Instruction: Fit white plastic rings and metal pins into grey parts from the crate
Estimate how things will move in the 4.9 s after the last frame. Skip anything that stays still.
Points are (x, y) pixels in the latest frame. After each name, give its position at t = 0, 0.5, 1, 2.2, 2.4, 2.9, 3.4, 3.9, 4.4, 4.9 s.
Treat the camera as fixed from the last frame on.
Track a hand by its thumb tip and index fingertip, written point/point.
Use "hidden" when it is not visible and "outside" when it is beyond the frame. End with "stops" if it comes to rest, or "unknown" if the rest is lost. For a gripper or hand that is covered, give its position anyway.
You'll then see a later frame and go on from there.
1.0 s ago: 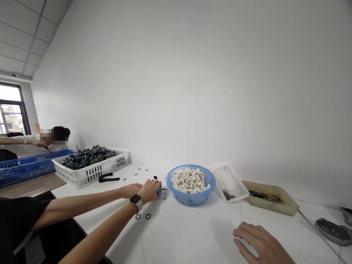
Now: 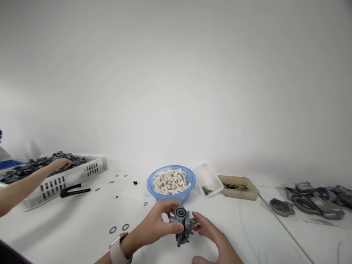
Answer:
grey metal carburetor body: (183, 224) (208, 232) (205, 239) (203, 242) (204, 243) (202, 242) (205, 242) (210, 235) (207, 240) (203, 241)
white plastic ring: hidden hidden hidden (201, 220) (203, 231) (206, 235) (209, 239) (211, 239) (213, 239) (207, 239)
left hand: (184, 226)/(183, 211) (196, 241)/(200, 214) (165, 173)/(164, 169) (202, 213)/(203, 223) (201, 219)/(202, 228) (203, 240)/(202, 222) (213, 258)/(207, 235) (216, 242)/(214, 237) (218, 260)/(211, 235) (210, 255)/(205, 234)
right hand: (195, 258)/(193, 213) (212, 238)/(207, 212) (200, 258)/(196, 224) (211, 234)/(204, 207) (207, 238)/(199, 220) (206, 246)/(209, 233) (214, 195)/(214, 193) (203, 191)/(204, 187) (205, 185)/(206, 182) (206, 189)/(209, 187)

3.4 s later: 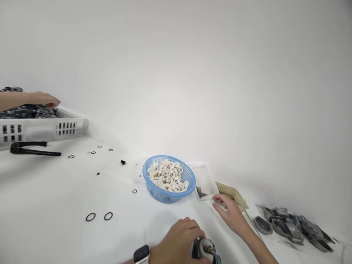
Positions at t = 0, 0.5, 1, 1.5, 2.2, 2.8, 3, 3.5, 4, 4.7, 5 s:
grey metal carburetor body: (207, 254) (206, 243) (205, 249) (208, 255) (216, 257) stops
white plastic ring: (207, 249) (206, 248) (206, 247) (208, 249) (217, 247) (220, 249) stops
small metal pin: hidden hidden hidden (210, 198) (218, 243) (219, 244) (219, 244) (219, 251) stops
left hand: outside/(204, 244) (209, 250)/(205, 242) outside/(204, 242) outside/(205, 243) (208, 257)/(207, 244) (211, 258)/(208, 245) stops
right hand: (214, 201)/(212, 199) (195, 191)/(196, 187) (199, 186)/(201, 183) (208, 193)/(208, 191) (218, 233)/(219, 231) (219, 233)/(220, 232) (219, 232)/(219, 232) (224, 259)/(214, 232) (224, 259)/(214, 235) (223, 260)/(213, 236) outside/(212, 235)

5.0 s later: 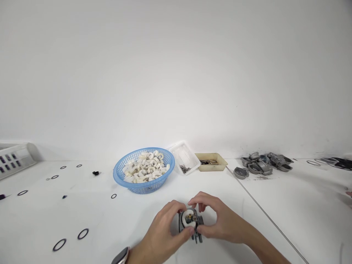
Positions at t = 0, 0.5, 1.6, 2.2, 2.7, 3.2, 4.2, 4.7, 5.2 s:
grey metal carburetor body: (192, 224) (192, 225) (261, 190) stops
white plastic ring: (189, 219) (189, 220) hidden (260, 182) stops
left hand: (191, 226)/(189, 218) (179, 202)/(178, 209) (183, 212)/(182, 215) (185, 231)/(175, 233) (187, 231)/(176, 232) (188, 231)/(176, 234) (188, 231)/(176, 232) (188, 232)/(177, 233) (188, 233)/(177, 233)
right hand: (200, 231)/(188, 207) (195, 245)/(180, 207) (230, 171)/(230, 171) (197, 209)/(199, 215) (196, 208)/(201, 217) (197, 217)/(194, 214) (198, 212)/(192, 202) (197, 213)/(198, 215) (199, 217)/(195, 214)

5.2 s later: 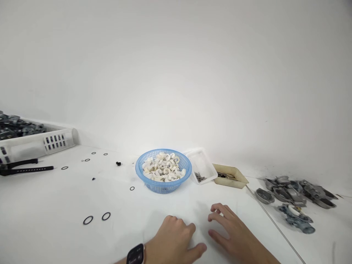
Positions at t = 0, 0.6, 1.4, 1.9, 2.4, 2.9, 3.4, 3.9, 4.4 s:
right hand: (214, 231)/(209, 226) (211, 229)/(208, 225) (213, 226)/(210, 218) (217, 215)/(213, 208) (212, 230)/(207, 221) (213, 224)/(212, 222) (215, 225)/(212, 223) (214, 222)/(213, 221) (214, 223)/(212, 220)

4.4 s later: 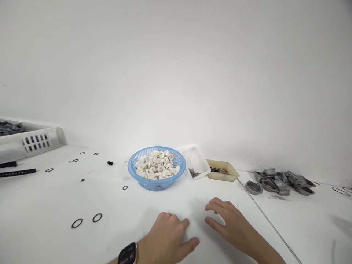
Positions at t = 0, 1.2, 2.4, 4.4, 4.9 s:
right hand: (207, 217)/(205, 214) (209, 215)/(206, 214) (212, 210)/(210, 210) (207, 217)/(204, 205) (207, 218)/(204, 212)

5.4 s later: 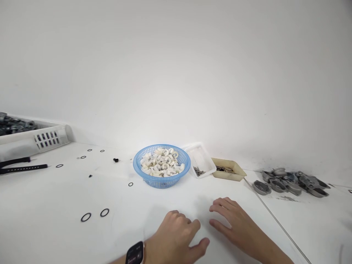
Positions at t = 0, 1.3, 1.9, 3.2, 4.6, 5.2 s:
left hand: (201, 238)/(192, 235) (204, 242)/(191, 240) (204, 243)/(190, 240) (206, 246)/(190, 241) stops
right hand: (212, 218)/(210, 216) (213, 213)/(210, 211) (214, 216)/(211, 216) (216, 216)/(215, 218) (212, 216)/(207, 207) (212, 219)/(207, 206)

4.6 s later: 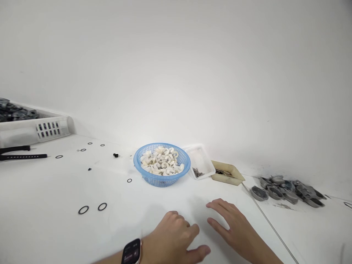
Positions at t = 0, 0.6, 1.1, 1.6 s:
right hand: (210, 218)/(205, 209) (210, 221)/(205, 208) (210, 219)/(206, 213) (211, 221)/(209, 220)

